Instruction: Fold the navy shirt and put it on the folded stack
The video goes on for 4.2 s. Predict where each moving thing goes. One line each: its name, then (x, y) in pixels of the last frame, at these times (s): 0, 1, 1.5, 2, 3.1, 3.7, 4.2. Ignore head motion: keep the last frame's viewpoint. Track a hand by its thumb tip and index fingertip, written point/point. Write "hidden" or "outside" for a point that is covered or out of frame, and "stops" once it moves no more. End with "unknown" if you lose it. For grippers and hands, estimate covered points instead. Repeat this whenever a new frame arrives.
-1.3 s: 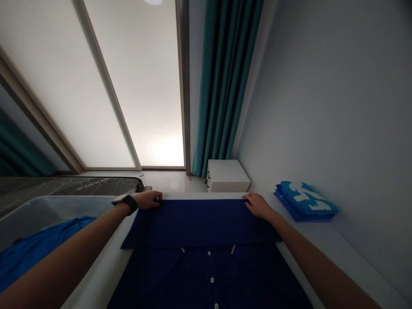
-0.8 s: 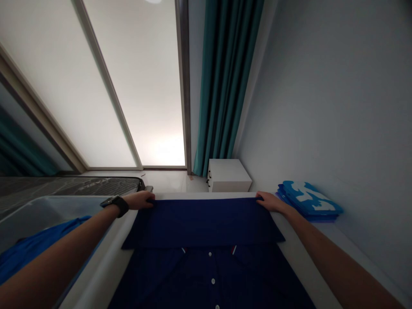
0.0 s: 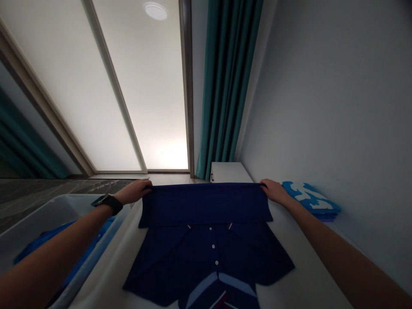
navy polo shirt: (210, 237) (211, 249) (210, 250) (210, 252) (210, 259) stops
left hand: (152, 189)/(152, 191) (124, 268)/(131, 261) (124, 269)/(129, 260) (116, 284)/(122, 274) (112, 298)/(116, 288) (113, 300)/(116, 292) (116, 300)/(117, 292)
right hand: (261, 186)/(258, 187) (291, 255)/(284, 251) (293, 254)/(288, 251) (296, 267)/(290, 260) (299, 280)/(290, 272) (299, 276)/(290, 271) (293, 275)/(286, 271)

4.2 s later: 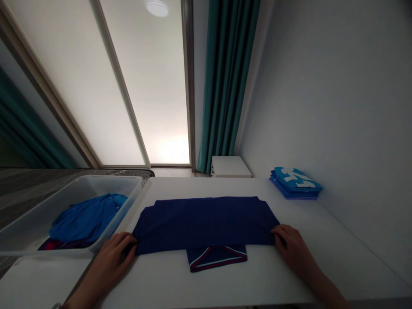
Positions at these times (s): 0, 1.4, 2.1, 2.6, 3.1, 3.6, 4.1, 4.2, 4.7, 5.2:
navy polo shirt: (209, 227) (208, 222) (206, 219) (210, 222) stops
left hand: (136, 248)/(136, 245) (127, 246)/(137, 243) (126, 243)/(135, 235) (130, 246)/(141, 233) (166, 229)/(172, 213) (144, 209)/(152, 205) (145, 212)/(149, 212) (145, 211)/(150, 212) (143, 209)/(148, 210) (149, 215)/(152, 215)
right hand: (276, 236)/(272, 234) (146, 208)/(153, 208) (151, 203)/(149, 205) (183, 221)/(184, 207) (204, 217)/(206, 204) (182, 220)/(174, 218) (157, 212)/(153, 214) (157, 212)/(154, 215) (163, 215)/(156, 214) (161, 205)/(151, 208)

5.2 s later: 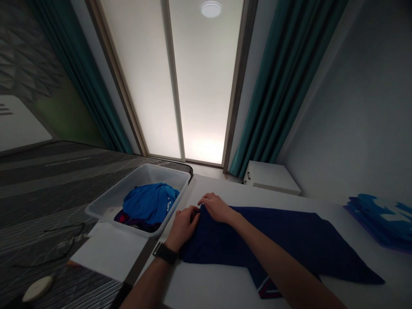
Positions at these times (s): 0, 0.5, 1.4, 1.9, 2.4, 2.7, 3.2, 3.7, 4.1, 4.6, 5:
left hand: (199, 214)/(200, 214) (199, 214)/(200, 217) (197, 213)/(197, 219) (192, 210)/(195, 210) (193, 207)/(195, 209) (193, 206)/(195, 208) (193, 207)/(197, 206) (195, 207)/(197, 209) (197, 204)/(199, 205) stops
right hand: (209, 205)/(199, 206) (208, 207)/(200, 210) (205, 202)/(203, 203) (204, 204)/(199, 205) (203, 208)/(198, 207) (208, 208)/(201, 202) (218, 220)/(210, 213) (205, 237)/(200, 233) (211, 236)/(203, 229) (197, 258)/(200, 253) (198, 253)/(200, 257)

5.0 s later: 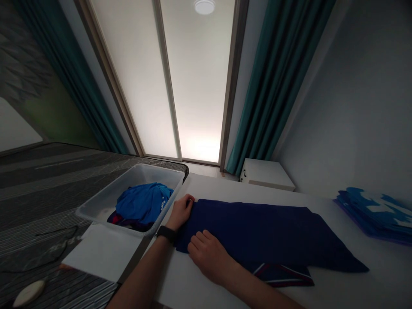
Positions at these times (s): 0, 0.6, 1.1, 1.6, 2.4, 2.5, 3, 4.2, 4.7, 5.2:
left hand: (192, 200)/(195, 201) (188, 211)/(187, 201) (181, 216)/(185, 210) (188, 236)/(192, 218) (186, 234)/(191, 216) (186, 234)/(191, 216) (193, 224)/(197, 208) (242, 234)/(246, 215) (313, 253)/(316, 234) (323, 259)/(322, 239)
right hand: (192, 251)/(193, 254) (221, 226)/(215, 214) (223, 226)/(215, 215) (198, 217)/(189, 211) (193, 201)/(191, 199) (198, 201)/(195, 198) (251, 220)/(244, 207) (283, 229)/(274, 215) (330, 220)/(319, 217) (322, 221)/(318, 221)

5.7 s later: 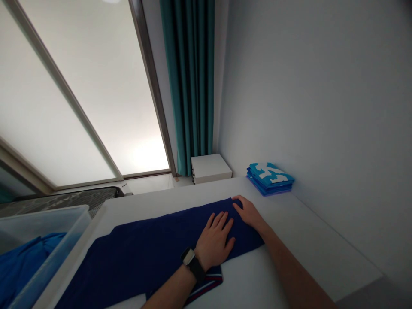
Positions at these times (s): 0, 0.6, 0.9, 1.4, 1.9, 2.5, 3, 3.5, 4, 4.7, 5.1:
navy polo shirt: (178, 245) (178, 245) (178, 245) (178, 245) (178, 245) (178, 245) (178, 245) (174, 251) (174, 246) (177, 211) (174, 202)
left hand: (235, 239)/(235, 220) (222, 235)/(221, 216) (188, 226)/(189, 210) (185, 223)/(186, 207) (187, 225)/(186, 207) (168, 232)/(170, 213) (127, 232)/(135, 222) (108, 244)/(116, 237) (111, 237)/(117, 235) (117, 201)/(119, 201) (104, 227)/(114, 222)
right hand: (235, 204)/(232, 200) (236, 204)/(232, 198) (237, 203)/(232, 198) (237, 204)/(233, 199) (231, 206)/(226, 199) (217, 217)/(214, 207) (224, 207)/(217, 201) (232, 208)/(230, 205) (233, 205)/(231, 206) (233, 182)/(231, 183) (244, 198)/(239, 197)

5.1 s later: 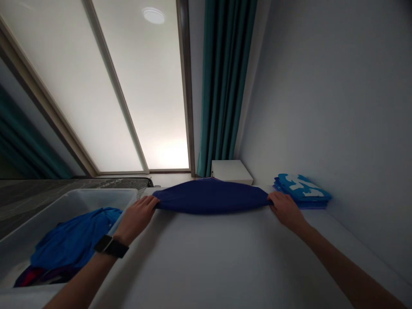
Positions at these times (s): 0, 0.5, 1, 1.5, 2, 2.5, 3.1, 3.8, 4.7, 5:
navy polo shirt: (211, 197) (212, 216) (211, 215) (213, 219) (211, 221) (210, 223) (210, 228) (206, 238) (208, 235) (208, 235)
left hand: (154, 208)/(159, 205) (151, 236)/(156, 231) (151, 236)/(155, 231) (150, 241)/(156, 237) (150, 244)/(156, 238) (148, 246)/(156, 240) (143, 266)/(153, 259) (127, 291)/(142, 274) (146, 275)/(145, 279) (143, 271)/(145, 278)
right hand: (274, 205)/(268, 204) (279, 231)/(273, 227) (279, 232)/(273, 227) (282, 237)/(277, 233) (255, 247)/(243, 233) (173, 247)/(168, 235) (171, 254)/(166, 256) (148, 239)/(146, 236) (157, 223)/(157, 224) (156, 220)/(157, 222)

